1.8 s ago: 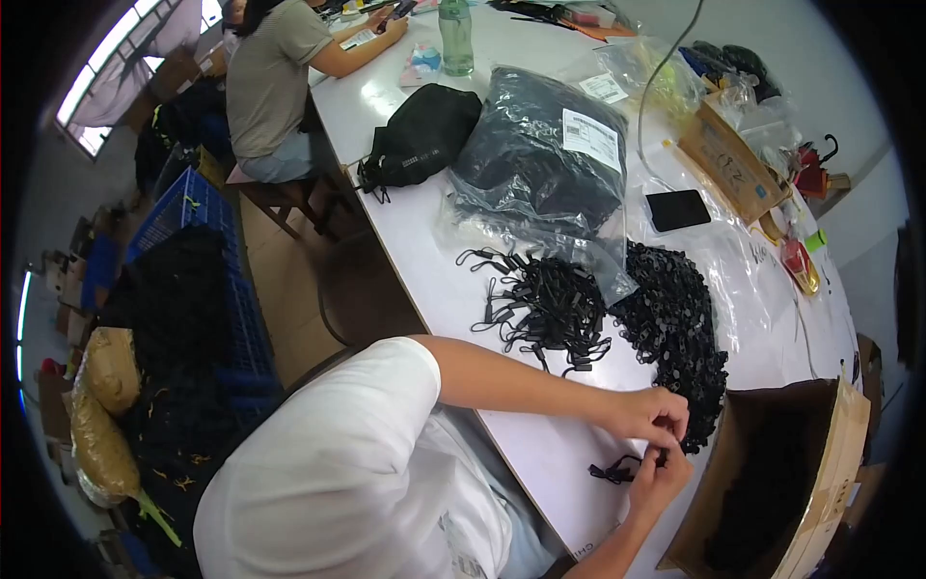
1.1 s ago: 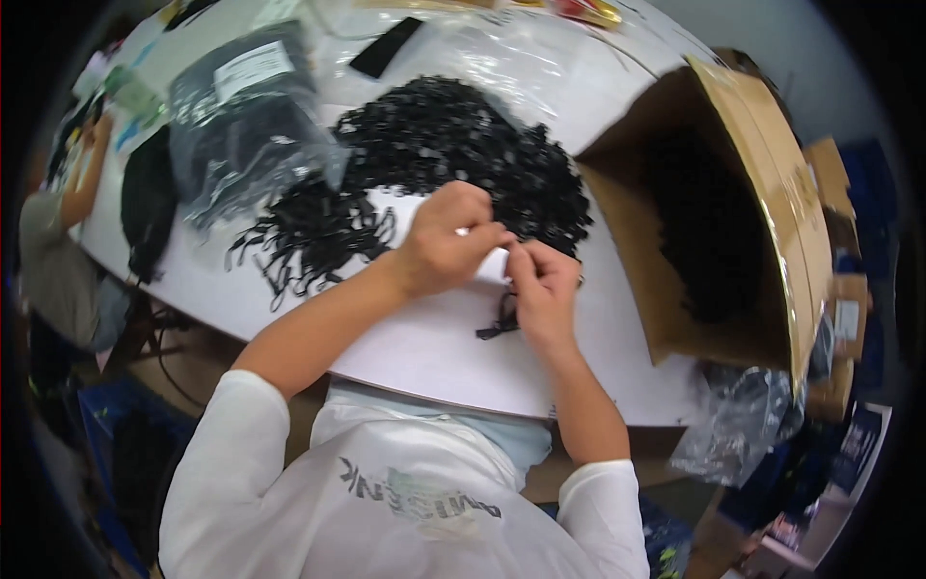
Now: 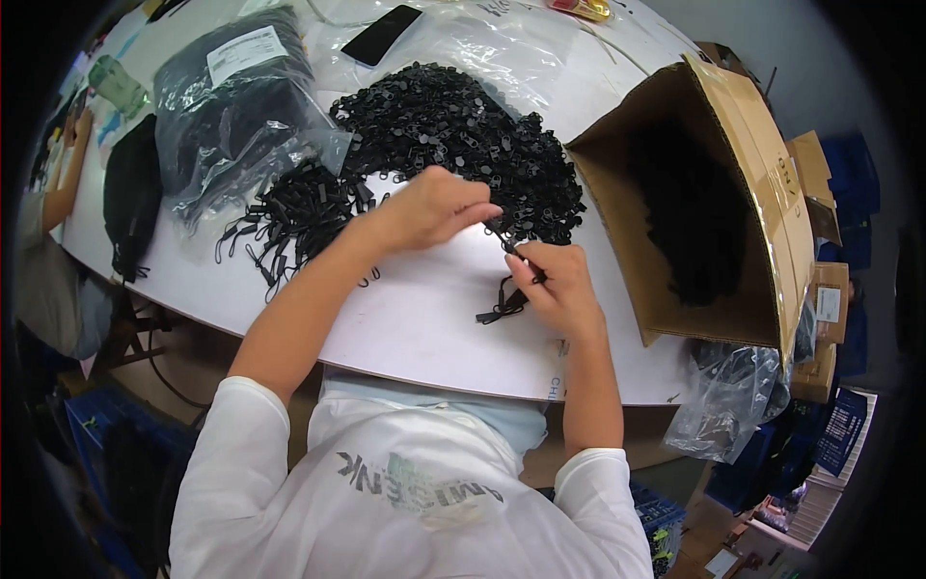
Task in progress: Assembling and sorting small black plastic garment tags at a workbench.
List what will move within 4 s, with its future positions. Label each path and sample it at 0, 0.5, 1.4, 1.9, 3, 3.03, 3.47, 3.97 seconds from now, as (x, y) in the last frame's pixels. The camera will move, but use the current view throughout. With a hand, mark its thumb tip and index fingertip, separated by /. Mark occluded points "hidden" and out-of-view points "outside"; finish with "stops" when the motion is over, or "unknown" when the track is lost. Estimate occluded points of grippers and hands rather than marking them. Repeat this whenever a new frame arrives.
black corded pull tag: hidden (675, 274) (537, 233) (512, 232) (502, 233) (499, 226) (506, 216) (504, 220)
small black zipper slider: hidden hidden (477, 194) (487, 208) (488, 215) (488, 218) (496, 209) (495, 213)
left hand: (494, 213)/(468, 212) (454, 190)/(426, 176) (469, 195)/(466, 193) (482, 205)/(472, 201) (486, 207)/(472, 207) (487, 206)/(473, 207) stops
right hand: (510, 262)/(516, 265) (689, 254)/(667, 247) (527, 229)/(523, 231) (510, 231)/(500, 228) (501, 232)/(499, 224) (501, 231)/(500, 221) (512, 224)/(510, 207) (506, 226)/(501, 212)

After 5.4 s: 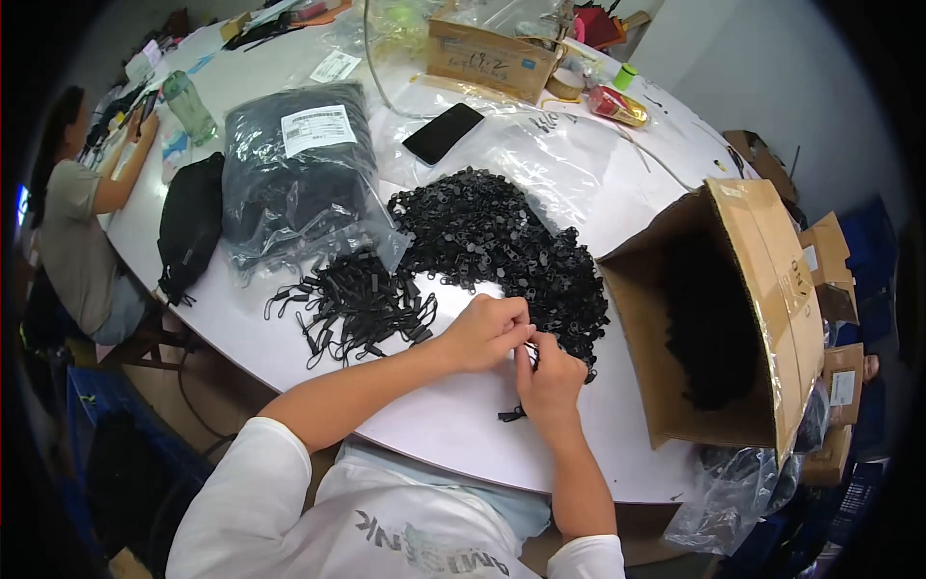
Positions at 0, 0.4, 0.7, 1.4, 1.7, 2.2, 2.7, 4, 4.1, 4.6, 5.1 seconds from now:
left hand: (530, 331)/(516, 335) (529, 318)/(516, 334) (528, 335)/(504, 353) (537, 333)/(547, 332) (529, 330)/(535, 327) (518, 343)/(533, 334) (537, 347)/(537, 338) (520, 296)/(497, 298) (515, 281)/(490, 282) (514, 305)/(493, 292) (499, 292)/(487, 281)
right hand: (520, 347)/(529, 341) (524, 345)/(533, 336) (521, 344)/(532, 339) (524, 356)/(529, 354) (527, 350)/(532, 347) (530, 349)/(536, 349) (526, 351)/(537, 353) (659, 340)/(644, 342) (699, 340)/(685, 333) (570, 311)/(558, 310) (565, 324)/(568, 338)

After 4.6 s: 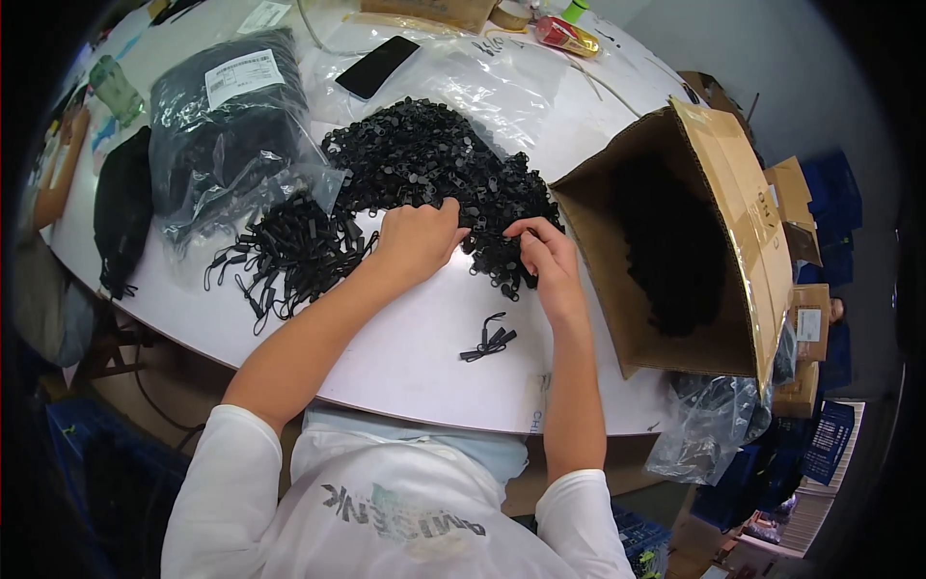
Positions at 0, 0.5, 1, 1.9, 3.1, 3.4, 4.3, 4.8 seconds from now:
black corded pull tag: hidden (536, 256) (505, 269) (477, 265) (480, 287) (475, 279) (481, 275) (494, 275)
small black zipper slider: hidden (444, 219) (460, 235) (469, 266) hidden hidden hidden hidden
left hand: (463, 236)/(439, 224) (446, 223)/(432, 212) (456, 232)/(445, 226) (462, 264)/(465, 258) (466, 286)/(474, 280) (466, 276)/(472, 271) (472, 241)/(461, 247) (484, 253)/(490, 249)
right hand: (524, 235)/(511, 236) (520, 250)/(525, 265) (494, 258)/(495, 258) (488, 268)/(486, 258) (478, 295)/(476, 299) (476, 287)/(475, 289) (475, 282)/(485, 276) (475, 277)/(487, 268)

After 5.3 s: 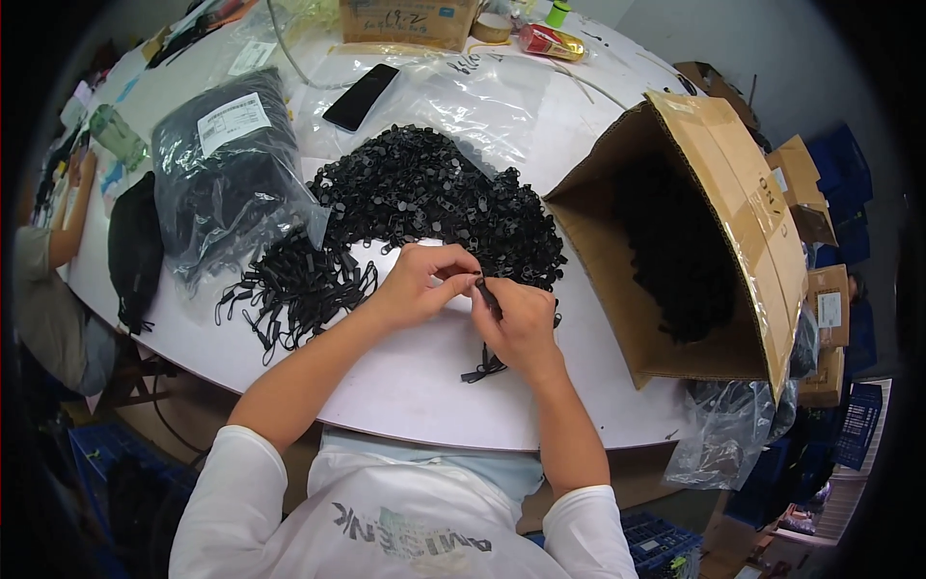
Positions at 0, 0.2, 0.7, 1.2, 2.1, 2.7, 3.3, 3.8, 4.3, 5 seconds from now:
black corded pull tag: (488, 295) (481, 289) (481, 285) (468, 283) hidden hidden hidden hidden hidden hidden
black corded pull tag: hidden hidden hidden hidden hidden (496, 277) (491, 294) (473, 292) (481, 294) (488, 305)
left hand: (473, 281)/(474, 274) (461, 280)/(469, 271) (465, 279)/(471, 272) (467, 271)/(463, 264) (456, 270)/(438, 252) (446, 275)/(436, 269) (461, 271)/(453, 276) (466, 287)/(454, 287) (472, 271)/(457, 293) (475, 294)/(459, 314)
right hand: (475, 294)/(482, 290) (476, 293)/(484, 294) (480, 295)/(488, 297) (466, 296)/(468, 306) (638, 264)/(634, 254) (497, 282)/(488, 268) (476, 287)/(480, 283) (468, 298)/(475, 304) (466, 293)/(473, 285) (473, 303)/(479, 295)

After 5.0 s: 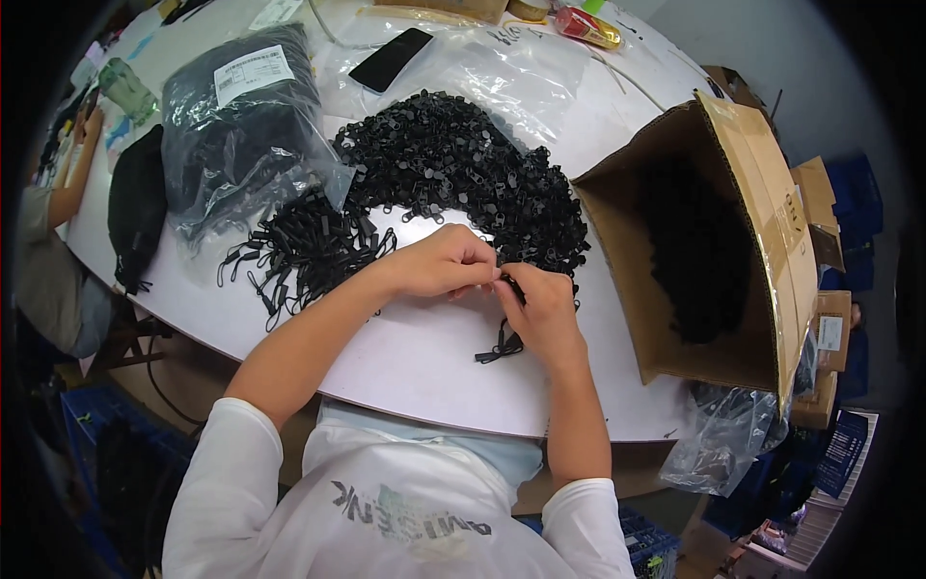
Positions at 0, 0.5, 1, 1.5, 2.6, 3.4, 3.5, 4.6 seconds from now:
black corded pull tag: (511, 285) (508, 277) (506, 268) (497, 266) (494, 269) (494, 281) (492, 270) hidden
left hand: (499, 273)/(480, 292) (503, 248)/(507, 252) (486, 260)/(502, 248) (475, 265)/(495, 253) (488, 249)/(488, 251) (488, 273)/(467, 267) (486, 265)/(463, 260) (480, 247)/(481, 232)
right hand: (495, 282)/(502, 274) (493, 279)/(501, 274) (501, 267)/(504, 265) (491, 272)/(499, 272) (486, 271)/(496, 279) (493, 289)/(501, 297) (495, 287)/(504, 297) (486, 346)/(498, 342)

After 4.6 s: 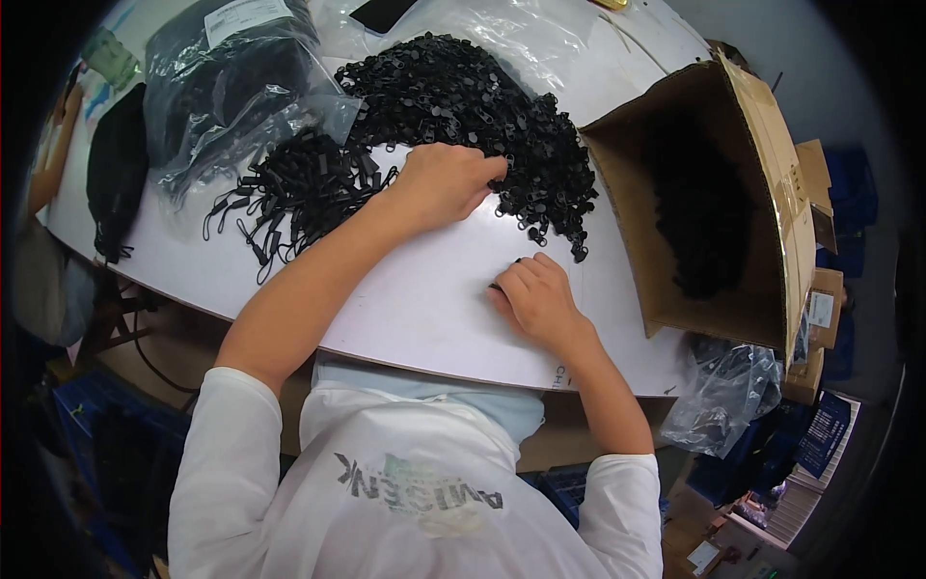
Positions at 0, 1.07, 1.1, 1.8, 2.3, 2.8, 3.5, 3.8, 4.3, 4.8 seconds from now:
small bunch of black pull tags: (503, 282) (580, 315) (578, 314) (572, 311) (559, 315) hidden hidden hidden hidden hidden
black corded pull tag: hidden hidden hidden hidden hidden (551, 236) (510, 228) (507, 245) (532, 216) (535, 222)
small black zipper slider: hidden (485, 172) (484, 172) (489, 176) (494, 177) (514, 210) (506, 220) hidden hidden hidden
left hand: (486, 190)/(487, 174) (481, 173)/(477, 162) (480, 172)/(475, 161) (483, 176)/(482, 171) (493, 176)/(488, 170) (504, 207)/(504, 202) (499, 218)/(503, 211) (498, 233)/(505, 226) (526, 207)/(502, 230) (524, 193)/(532, 197)
right hand: (491, 294)/(506, 288) (610, 275)/(592, 291) (608, 274)/(590, 288) (569, 275)/(574, 247) (570, 280)/(531, 292) (568, 214)/(547, 249) (516, 227)/(510, 219) (510, 244)/(507, 243) (519, 215)/(523, 208) (513, 219)/(521, 217)

